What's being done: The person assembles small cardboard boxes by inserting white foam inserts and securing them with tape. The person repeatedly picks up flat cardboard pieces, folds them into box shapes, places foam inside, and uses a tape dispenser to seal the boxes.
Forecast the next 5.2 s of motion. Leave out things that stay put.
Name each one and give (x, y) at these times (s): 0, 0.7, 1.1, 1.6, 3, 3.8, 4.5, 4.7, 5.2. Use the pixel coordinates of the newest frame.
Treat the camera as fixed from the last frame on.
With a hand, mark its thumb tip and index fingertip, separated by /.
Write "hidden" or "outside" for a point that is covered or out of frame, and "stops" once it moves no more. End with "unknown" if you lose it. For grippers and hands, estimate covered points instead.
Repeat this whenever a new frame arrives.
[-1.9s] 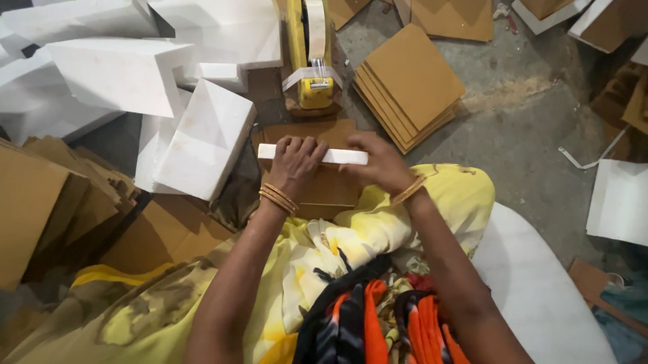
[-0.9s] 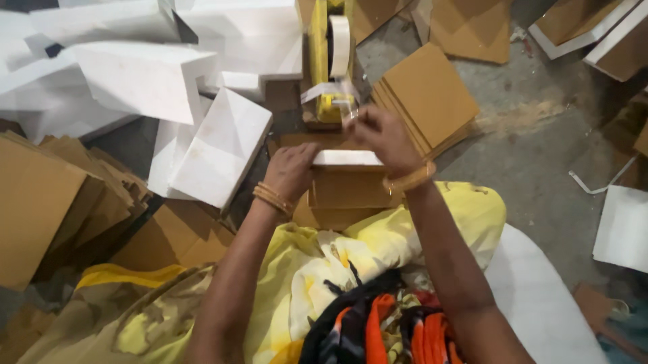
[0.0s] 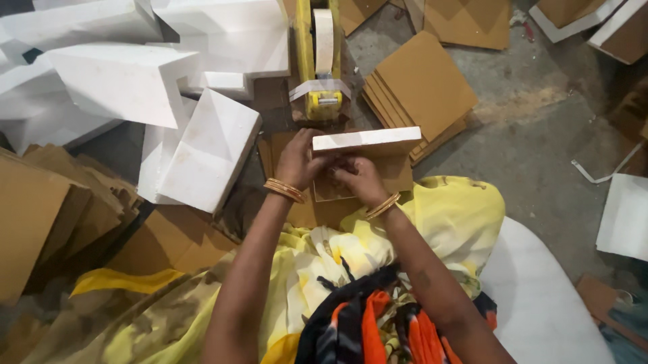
white foam corner with cardboard lining: (367, 158) (365, 161) (361, 170) (364, 180) (359, 176) (351, 165) hidden hidden hidden
white L-shaped foam piece: (211, 150) (211, 150) (211, 150) (211, 150) (211, 150) (211, 150) (211, 138) (209, 154) (223, 181)
left hand: (329, 156)/(321, 137) (321, 163)/(319, 139) (315, 175)/(318, 150) (335, 184)/(337, 159) (316, 182)/(307, 159) (317, 174)/(314, 136) (305, 158)/(306, 153) (312, 164)/(311, 161) (310, 177)/(308, 170)
right hand: (333, 174)/(326, 164) (330, 126)/(333, 80) (328, 139)/(332, 120) (335, 145)/(331, 123) (372, 179)/(363, 152) (385, 171)/(374, 143) (239, 113)/(245, 85) (241, 129)/(239, 94) (279, 178)/(274, 139)

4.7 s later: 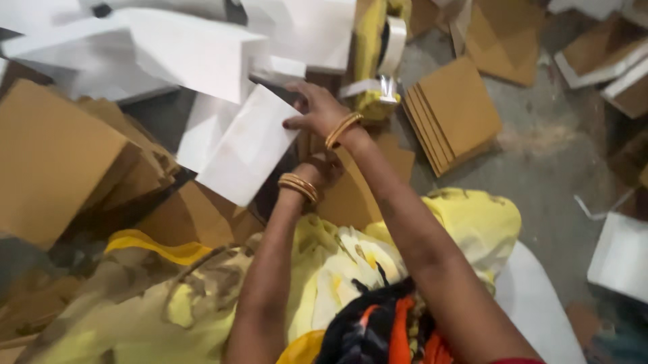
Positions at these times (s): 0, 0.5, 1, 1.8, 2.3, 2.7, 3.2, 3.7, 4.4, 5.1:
white L-shaped foam piece: (250, 145) (275, 175) (393, 168) (360, 205) (359, 208) (367, 201) (376, 186) (348, 182) (360, 174) (365, 176)
brown cardboard sheet: (359, 187) (359, 187) (349, 195) (343, 154) (363, 153) (372, 149) (393, 154) (371, 204) (382, 150) hidden
left hand: (342, 169)/(339, 167) (333, 181)/(331, 174) (333, 181)/(316, 168) (325, 149)/(324, 136) (352, 199)/(340, 141) (356, 195)/(346, 144) (373, 184)/(380, 153) (345, 174)/(347, 152) (384, 168)/(390, 148) (373, 169)/(366, 150)
right hand: (288, 126)/(290, 91) (332, 180)/(330, 142) (415, 210)/(428, 191) (411, 210)/(412, 198) (405, 221)/(403, 189) (404, 212)/(406, 181) (395, 199)/(408, 170) (396, 184)/(416, 146) (386, 170)/(396, 152) (444, 141)/(466, 120)

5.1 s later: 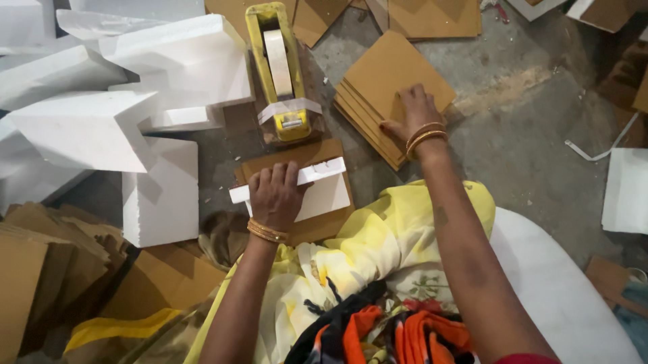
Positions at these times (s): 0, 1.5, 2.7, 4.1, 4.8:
white L-shaped foam piece: (304, 188) (303, 184) (295, 171) (291, 168) (287, 165)
square brown cardboard sheet: (399, 83) (375, 140) (307, 204) (294, 196) (293, 195)
left hand: (310, 179)/(294, 163) (308, 179)/(298, 158) (306, 183)/(289, 165) (250, 188)/(250, 167) (251, 188)/(241, 168)
right hand: (386, 123)/(402, 95) (446, 156)/(433, 138) (321, 183)/(341, 122) (322, 171)/(325, 147) (323, 167)/(321, 145)

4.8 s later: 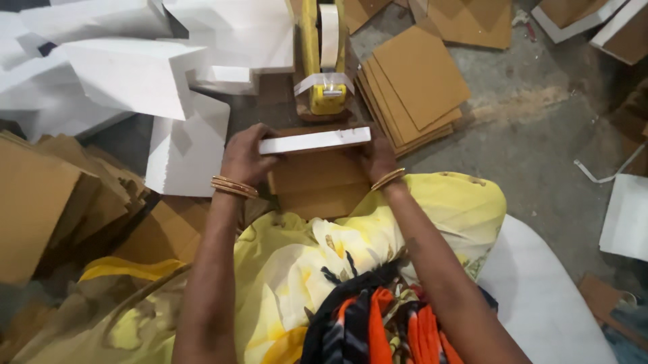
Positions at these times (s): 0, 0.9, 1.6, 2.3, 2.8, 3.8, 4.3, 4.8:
white L-shaped foam piece: (316, 142) (307, 135) (310, 136) (307, 139) (317, 150) (318, 149) (352, 141) (343, 140)
square brown cardboard sheet: (319, 170) (323, 168) (324, 170) (326, 174) (327, 178) (328, 181) (347, 168) (341, 167)
left hand: (278, 158)/(272, 137) (310, 135)/(311, 124) (308, 135)/(310, 125) (311, 141)/(312, 127) (319, 146)/(322, 134) (318, 153)/(323, 141) (299, 150)/(305, 132) (301, 148)/(304, 129)
right hand: (349, 150)/(351, 127) (342, 72)/(339, 76) (352, 143)/(356, 135) (343, 113)/(350, 75) (353, 139)/(353, 98) (363, 163)/(359, 144) (419, 131)/(405, 119) (344, 115)/(343, 114)

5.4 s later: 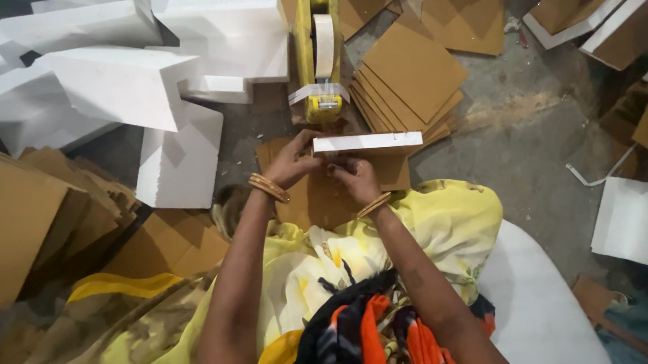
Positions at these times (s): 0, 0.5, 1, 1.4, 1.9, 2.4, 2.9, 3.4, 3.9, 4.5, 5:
white L-shaped foam piece: (367, 143) (366, 144) (371, 146) (368, 171) (365, 177) (369, 173) (349, 138) (303, 151) (303, 152) (306, 148) (305, 146)
square brown cardboard sheet: (373, 170) (369, 170) (363, 176) (359, 197) (357, 203) (356, 199) (349, 170) (324, 182) (319, 181) (321, 174) (323, 173)
left hand: (323, 161)/(324, 135) (320, 160)/(317, 135) (313, 162)/(322, 137) (323, 183)/(324, 162) (331, 192)/(330, 172) (318, 190)/(319, 163) (336, 164)/(315, 128) (313, 152)/(317, 129) (312, 156)/(316, 134) (315, 150)/(317, 131) (322, 159)/(317, 129)
right hand: (333, 171)/(328, 165) (343, 169)/(345, 162) (328, 125)/(343, 84) (332, 158)/(340, 109) (330, 161)/(328, 137) (321, 148)/(322, 132) (385, 171)/(380, 144) (369, 172)/(381, 152) (335, 86)/(333, 93) (348, 162)/(349, 157) (360, 145)/(363, 114)

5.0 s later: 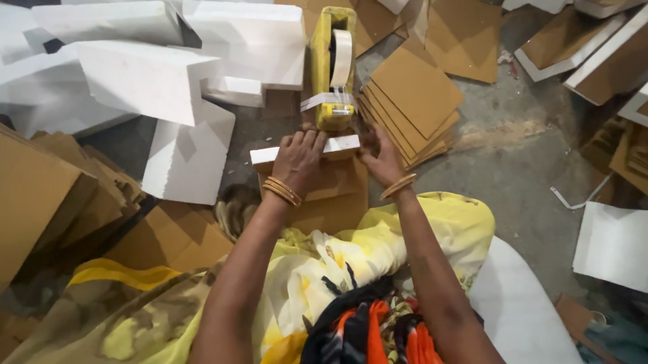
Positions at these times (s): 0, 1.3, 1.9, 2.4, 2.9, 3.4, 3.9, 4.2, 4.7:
white L-shaped foam piece: (309, 150) (325, 164) (350, 162) (352, 152) (363, 156) (357, 153) (356, 152) (358, 156) (357, 176)
square brown cardboard sheet: (324, 176) (329, 196) (345, 186) (349, 177) (363, 182) (363, 178) (344, 180) (341, 184) (348, 200)
left hand: (324, 162)/(322, 134) (337, 171)/(347, 157) (307, 167)/(313, 151) (308, 164)/(318, 142) (322, 160)/(327, 140) (337, 159)/(324, 140) (311, 162)/(316, 141) (320, 166)/(316, 148) (324, 184)/(318, 165)
right hand: (360, 153)/(364, 123) (354, 182)/(357, 161) (380, 169)/(372, 156) (345, 90)/(343, 93) (331, 180)/(329, 173) (328, 176)/(325, 168) (350, 148)/(360, 121) (328, 134)/(342, 100) (329, 155)/(332, 141)

